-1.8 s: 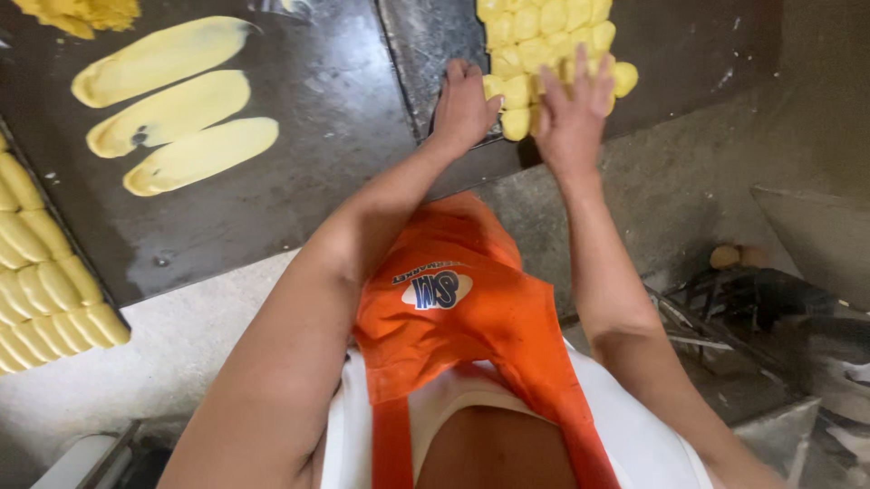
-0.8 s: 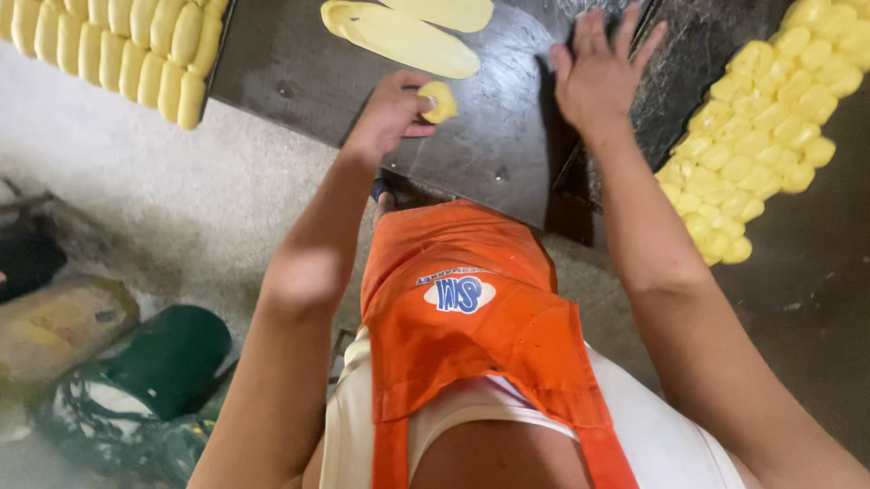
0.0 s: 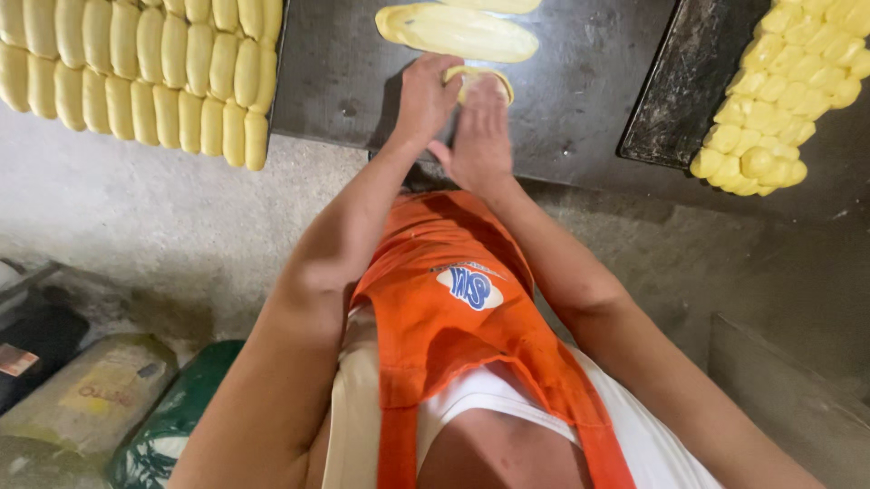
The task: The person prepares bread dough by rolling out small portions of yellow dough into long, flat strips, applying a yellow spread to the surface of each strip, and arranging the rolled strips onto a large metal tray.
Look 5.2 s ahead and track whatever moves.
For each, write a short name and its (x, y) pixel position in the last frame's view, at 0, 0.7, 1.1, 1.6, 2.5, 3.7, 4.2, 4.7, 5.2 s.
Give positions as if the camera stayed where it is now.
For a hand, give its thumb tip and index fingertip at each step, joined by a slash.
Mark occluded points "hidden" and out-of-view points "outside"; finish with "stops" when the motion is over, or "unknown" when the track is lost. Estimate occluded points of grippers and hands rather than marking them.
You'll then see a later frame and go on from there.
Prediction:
yellow dough piece: (478, 86) (407, 79) (523, 111) (515, 102) (429, 99) stops
yellow dough piece: hidden hidden hidden hidden hidden (497, 158) (473, 121) (486, 121) (482, 112)
left hand: (460, 74)/(460, 60) (371, 65)/(353, 52) (492, 86)/(481, 71) (440, 76)/(432, 62) (559, 118)/(583, 70) (505, 161)/(491, 143) (471, 120)/(465, 115) (476, 116)/(470, 111) (441, 104)/(436, 96)
right hand: (433, 139)/(478, 82) (389, 145)/(417, 67) (524, 151)/(561, 107) (494, 145)/(532, 92) (604, 179)/(630, 148) unknown

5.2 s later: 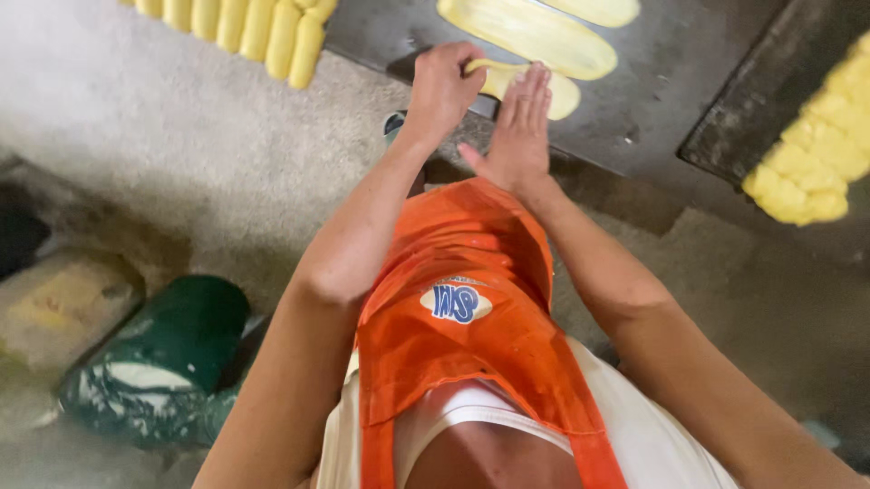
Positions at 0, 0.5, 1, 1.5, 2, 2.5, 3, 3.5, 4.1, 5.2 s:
yellow dough piece: (525, 87) (499, 77) (464, 117) (466, 113) (468, 108) (469, 108) (473, 113) (472, 117) (469, 119) (480, 127)
left hand: (479, 69)/(475, 58) (427, 40)/(412, 30) (378, 91)/(377, 81) (377, 86)/(377, 73) (385, 86)/(383, 71) (392, 87)/(388, 72) (396, 91)/(392, 78) (396, 88)/(390, 75) (394, 92)/(387, 77) (409, 94)/(401, 80)
right hand: (459, 145)/(521, 76) (526, 168)/(569, 99) outside outside outside outside outside (526, 12)/outside (534, 31)/outside (526, 94)/(526, 31)

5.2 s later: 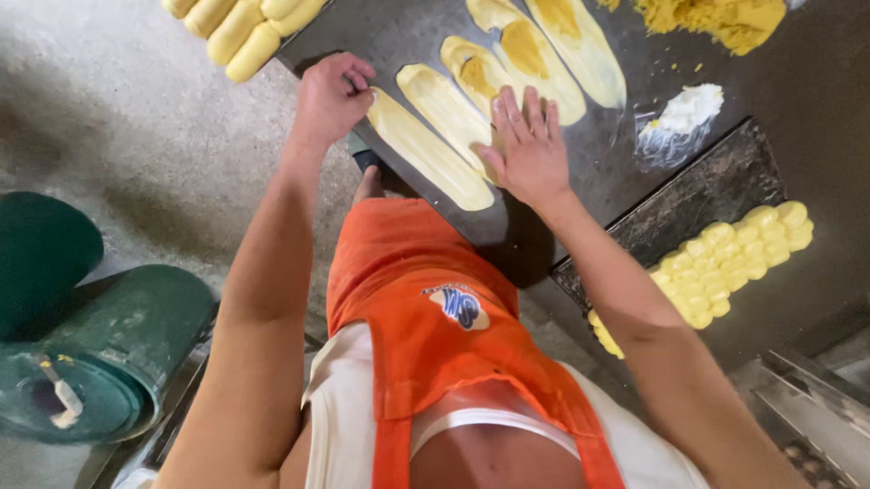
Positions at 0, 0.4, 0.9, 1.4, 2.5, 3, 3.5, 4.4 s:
yellow dough piece: (428, 149) (426, 143) (435, 137) (429, 145) (414, 163) stops
left hand: (368, 89)/(366, 72) (367, 94)/(365, 75) (368, 82)/(365, 64) (369, 89)/(366, 71) (437, 157)/(436, 100) (361, 140)/(329, 89) (380, 149)/(377, 98) (324, 211)/(300, 172)
right hand: (474, 138)/(492, 87) (489, 147)/(497, 96) (615, 43)/outside (490, 95)/(495, 75) (578, 71)/(602, 37) (471, 113)/(472, 94) (399, 190)/(406, 143) (548, 68)/(561, 54)

